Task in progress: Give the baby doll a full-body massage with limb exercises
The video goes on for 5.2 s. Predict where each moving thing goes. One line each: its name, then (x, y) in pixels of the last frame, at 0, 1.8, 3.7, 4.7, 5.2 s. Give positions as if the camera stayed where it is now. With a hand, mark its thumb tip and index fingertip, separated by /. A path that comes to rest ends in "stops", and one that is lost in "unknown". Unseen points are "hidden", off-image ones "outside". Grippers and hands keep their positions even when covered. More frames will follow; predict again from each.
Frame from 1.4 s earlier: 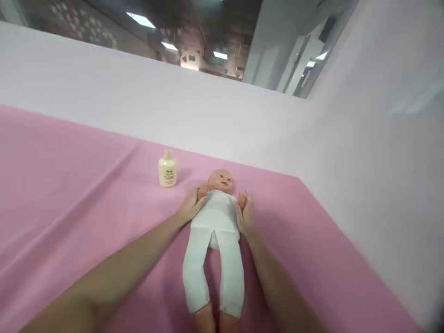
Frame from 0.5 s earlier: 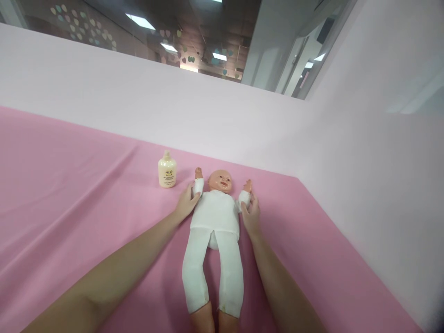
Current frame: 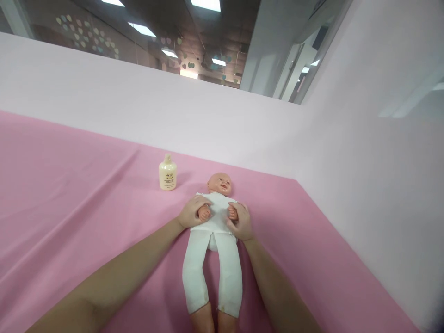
left hand: (211, 215)/(212, 206) (165, 187)/(171, 185) (186, 193)/(182, 185) (191, 195)/(187, 187) (174, 189)/(176, 186)
right hand: (227, 217)/(227, 203) (238, 316)/(226, 317) unknown

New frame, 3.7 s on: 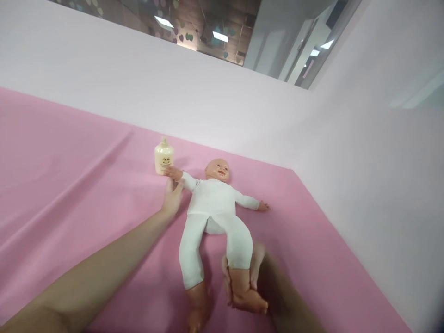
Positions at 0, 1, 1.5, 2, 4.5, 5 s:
left hand: (184, 178)/(180, 170) (189, 180)/(185, 172) (171, 174)/(174, 170) (203, 199)/(205, 185) (188, 181)/(185, 173) (170, 175)/(170, 172)

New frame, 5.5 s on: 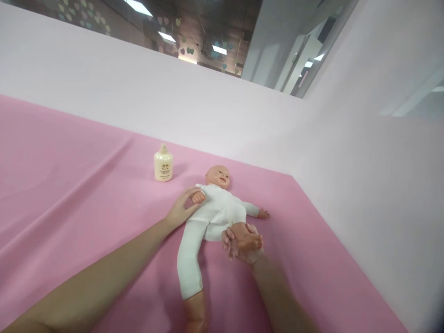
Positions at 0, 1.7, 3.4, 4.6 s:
left hand: (201, 202)/(201, 191) (198, 199)/(197, 188) (202, 207)/(205, 195) (167, 181)/(166, 180)
right hand: (246, 221)/(234, 236) (245, 220)/(235, 235) (242, 218)/(233, 236) (234, 286)/(220, 276)

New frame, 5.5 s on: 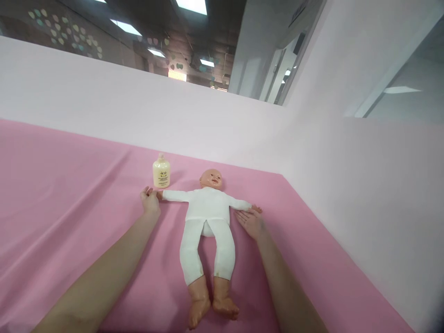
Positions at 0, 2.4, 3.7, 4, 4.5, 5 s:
left hand: (157, 191)/(149, 186) (191, 215)/(193, 226) (184, 221)/(190, 239) (191, 213)/(197, 230) (159, 272)/(179, 283) (163, 276)/(174, 287)
right hand: (246, 210)/(240, 206) (227, 207)/(231, 196) (225, 210)/(229, 200) (220, 214)/(219, 204) (246, 199)/(250, 194) (250, 200)/(255, 195)

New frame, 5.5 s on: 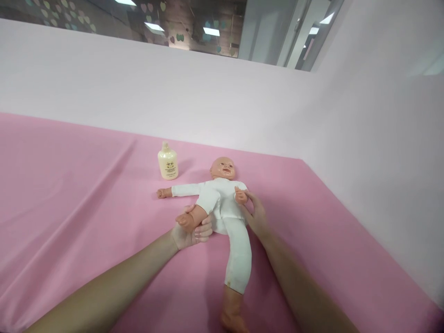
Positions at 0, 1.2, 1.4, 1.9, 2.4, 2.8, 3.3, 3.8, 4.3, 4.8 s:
left hand: (197, 203)/(201, 222) (176, 281)/(190, 281) (184, 222)/(194, 240) (202, 205)/(208, 221) (184, 239)/(198, 258) (174, 283)/(197, 291) (193, 209)/(201, 229) (203, 210)/(212, 228) (181, 282)/(204, 288) (185, 299)/(203, 299)
right hand: (240, 204)/(243, 192) (276, 192)/(279, 189) (270, 191)/(278, 182) (237, 207)/(232, 198) (267, 191)/(276, 180) (270, 194)/(275, 190) (258, 195)/(269, 183) (240, 206)/(236, 197) (269, 193)/(279, 185) (269, 192)/(280, 183)

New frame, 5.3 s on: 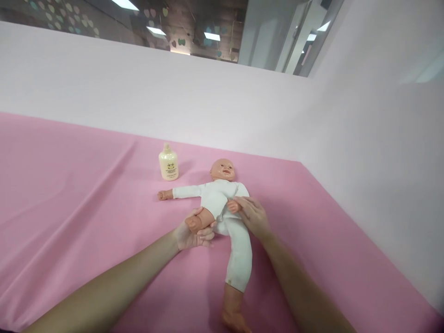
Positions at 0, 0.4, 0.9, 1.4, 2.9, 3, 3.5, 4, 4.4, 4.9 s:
left hand: (204, 206)/(210, 226) (202, 222)/(212, 248) (182, 302)/(203, 302) (180, 231)/(190, 249) (188, 284)/(204, 285) (188, 263)/(202, 272) (198, 209)/(205, 226) (200, 221)/(211, 240) (185, 286)/(202, 288) (187, 228)/(197, 246)
right hand: (239, 207)/(235, 198) (246, 201)/(247, 190) (272, 193)/(276, 190) (267, 192)/(278, 182) (273, 194)/(277, 190) (273, 193)/(279, 187) (243, 206)/(244, 195) (247, 201)/(250, 190) (273, 194)/(278, 187) (268, 193)/(278, 183)

